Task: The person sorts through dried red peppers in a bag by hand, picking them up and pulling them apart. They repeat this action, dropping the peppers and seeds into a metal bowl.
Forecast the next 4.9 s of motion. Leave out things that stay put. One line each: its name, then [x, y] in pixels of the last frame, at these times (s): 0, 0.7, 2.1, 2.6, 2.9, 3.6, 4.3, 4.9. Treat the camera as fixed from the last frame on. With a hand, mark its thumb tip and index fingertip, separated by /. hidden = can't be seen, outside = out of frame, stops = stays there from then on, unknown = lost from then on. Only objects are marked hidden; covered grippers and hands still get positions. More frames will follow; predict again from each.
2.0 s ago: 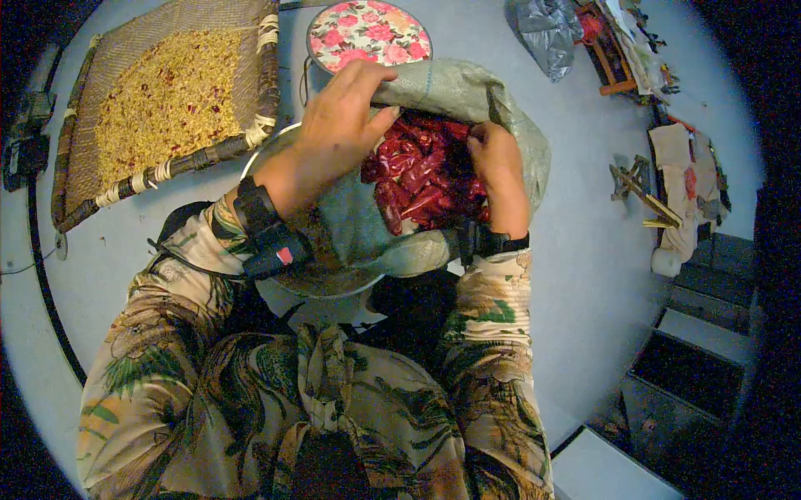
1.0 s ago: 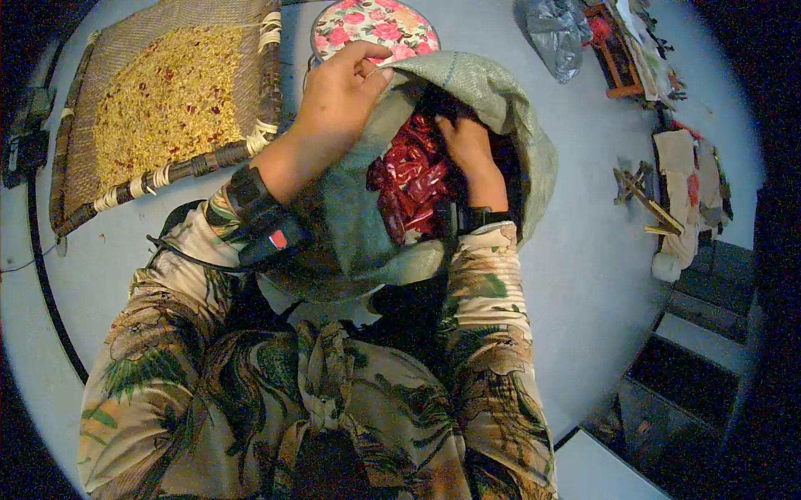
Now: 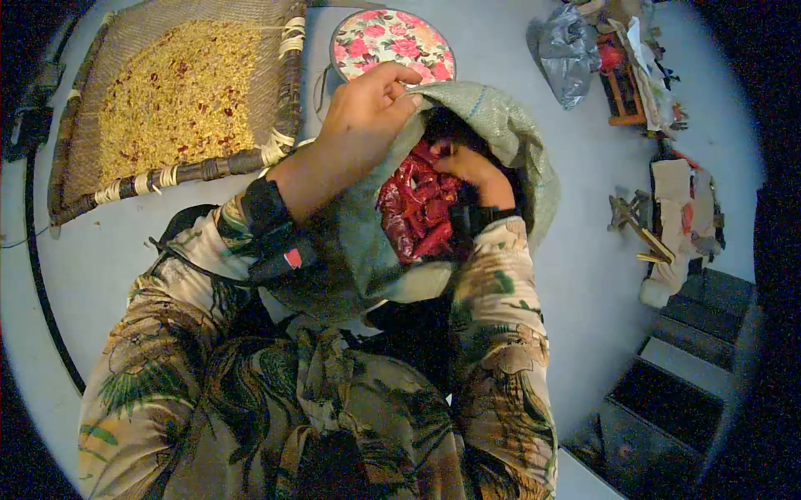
green woven sack: [436, 194] [445, 206] [451, 202] [453, 202] [453, 203] [450, 207] [448, 207] [445, 211]
broad dried red pepper: hidden [437, 204] [446, 173] [446, 168] hidden hidden hidden hidden
left hand: [413, 101]/[412, 82] [419, 123]/[416, 92] [439, 175]/[446, 150] [434, 163]/[437, 143] [427, 168]/[434, 136] [421, 160]/[426, 140] [414, 155]/[421, 143] [414, 160]/[421, 142]
right hand: [437, 166]/[431, 157] [465, 212]/[466, 199] [475, 209]/[472, 185] [496, 196]/[500, 181] [493, 196]/[499, 183] [400, 241]/[397, 215] [452, 220]/[457, 196] [502, 199]/[511, 191]

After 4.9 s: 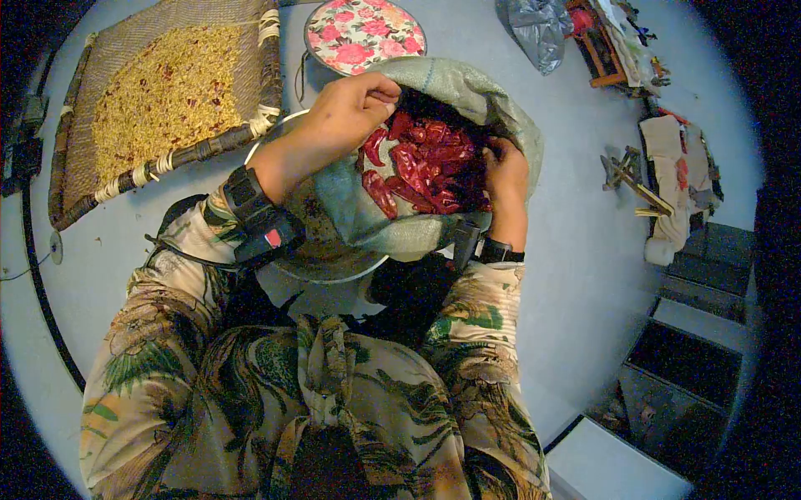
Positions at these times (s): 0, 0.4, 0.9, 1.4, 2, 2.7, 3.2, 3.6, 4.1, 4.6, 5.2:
small dried red pepper: hidden [406, 161] [420, 150] [484, 132] [481, 130] [448, 130] hidden hidden hidden hidden hidden
wrinkled dried red pepper: hidden hidden hidden hidden hidden [382, 176] [377, 175] [414, 137] [442, 129] [420, 121] hidden
left hand: [390, 109]/[395, 94] [396, 115]/[400, 101] [382, 169]/[388, 156] [388, 199]/[388, 191] [396, 184]/[394, 171] [402, 118]/[400, 106] [400, 113]/[396, 99] stops
right hand: [484, 147]/[493, 140] [410, 178]/[426, 153] [426, 171]/[435, 154] [480, 145]/[491, 137] [477, 145]/[489, 138] [450, 148]/[457, 137] [385, 188]/[387, 162] [414, 154]/[424, 147] [452, 126]/[443, 132] [430, 126]/[430, 123] [378, 160]/[378, 148]

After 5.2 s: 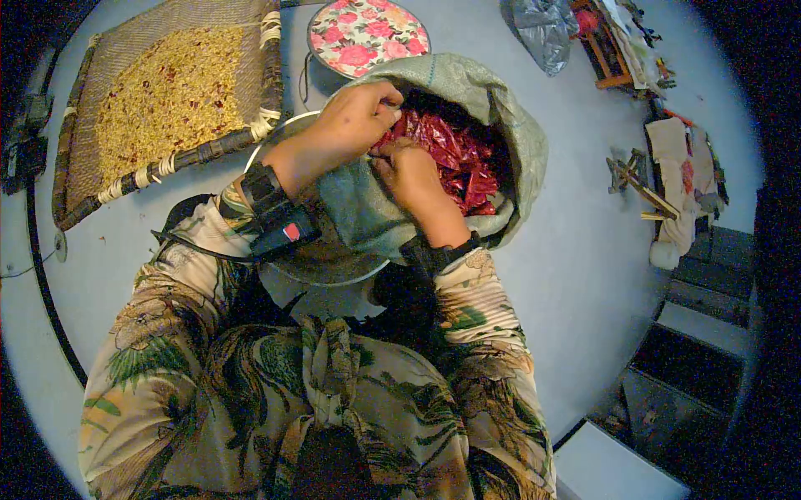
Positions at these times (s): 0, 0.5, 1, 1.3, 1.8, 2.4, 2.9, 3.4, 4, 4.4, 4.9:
curved dried red pepper: [379, 150] [402, 118] [411, 117] [461, 131] hidden hidden hidden hidden hidden hidden hidden
left hand: [396, 112]/[394, 99] [393, 101]/[390, 87] [398, 113]/[397, 101] [402, 146]/[406, 129] [404, 250]/[419, 222] [401, 258]/[408, 253] [395, 265]/[405, 256] [399, 267]/[407, 258] [399, 273]/[406, 264] [404, 271]/[410, 261] [397, 267]/[401, 256]
right hand: [379, 162]/[380, 151] [408, 137]/[412, 128] [419, 136]/[421, 123] [478, 135]/[483, 126] [437, 188]/[436, 188] [441, 163]/[445, 130] [445, 176]/[442, 170] [429, 228]/[419, 197] [427, 240]/[414, 203] [436, 211]/[428, 189] [441, 144]/[448, 146]

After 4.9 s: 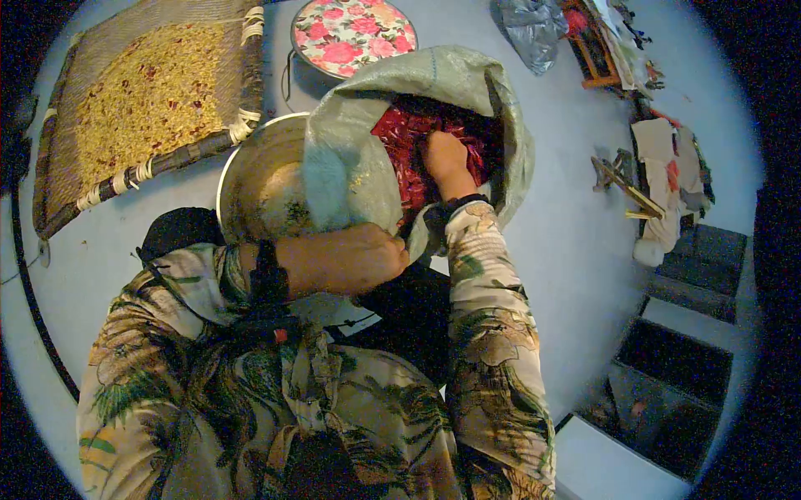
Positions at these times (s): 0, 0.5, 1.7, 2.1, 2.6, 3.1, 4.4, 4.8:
glossy dried red pepper: hidden hidden hidden hidden hidden hidden [504, 142] [445, 139]
right hand: [426, 145]/[432, 147] [432, 137]/[430, 140] [402, 217]/[399, 163] [408, 198]/[400, 158] [403, 190]/[401, 151] [404, 178]/[397, 146] [483, 142]/[511, 135] [439, 137]/[449, 128]

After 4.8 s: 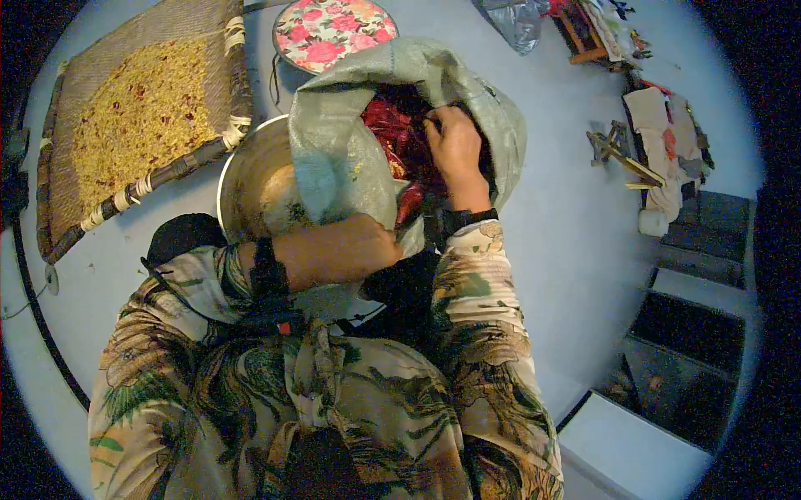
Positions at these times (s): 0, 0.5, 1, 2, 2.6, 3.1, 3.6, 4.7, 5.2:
thin dried red pepper piece: hidden hidden hidden hidden [417, 123] [441, 119] hidden hidden hidden
right hand: [427, 122]/[436, 113] [405, 143]/[403, 132] [415, 133]/[417, 116] [423, 133]/[420, 119] [426, 127]/[433, 133] [440, 122]/[442, 132] [421, 145]/[420, 129] [418, 149]/[430, 141] [408, 185]/[434, 140]

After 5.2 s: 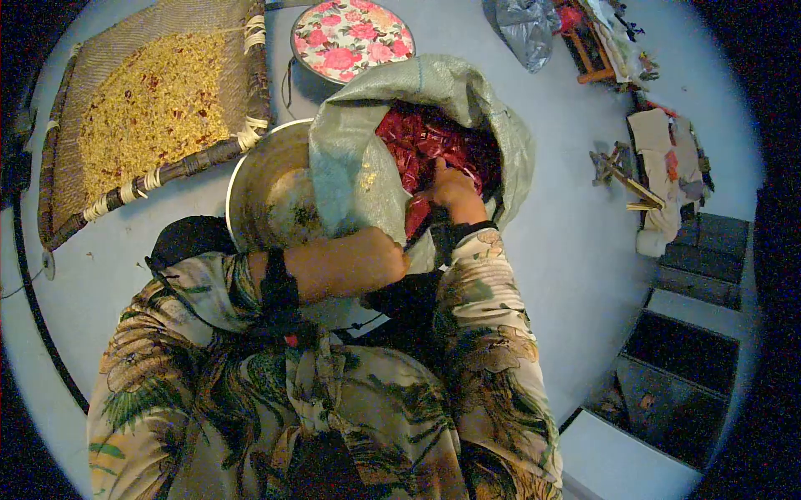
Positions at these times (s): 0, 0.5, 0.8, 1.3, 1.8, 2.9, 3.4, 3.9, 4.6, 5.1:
green woven sack: [421, 159] [422, 160] [423, 159] [425, 160] [427, 168] [429, 178] [427, 173] [430, 177] [428, 179] [430, 186]
long dried red pepper: hidden hidden hidden hidden hidden [436, 192] [434, 185] [446, 160] [473, 149] [465, 145]
left hand: [384, 280]/[383, 272] [387, 278]/[386, 269] [386, 277]/[387, 269] [385, 279]/[388, 268] [385, 280]/[401, 277] [366, 278]/[376, 272] [370, 275]/[378, 271] [373, 274]/[382, 267] [367, 272]/[379, 258] [387, 271]/[398, 246]
right hand: [417, 197]/[445, 155] [423, 196]/[445, 158] [422, 195]/[440, 157] [405, 176]/[422, 147] [478, 152]/[489, 142] [439, 204]/[466, 184] [443, 186]/[455, 180] [465, 158]/[465, 147] [467, 165]/[469, 141] [462, 170]/[463, 158]

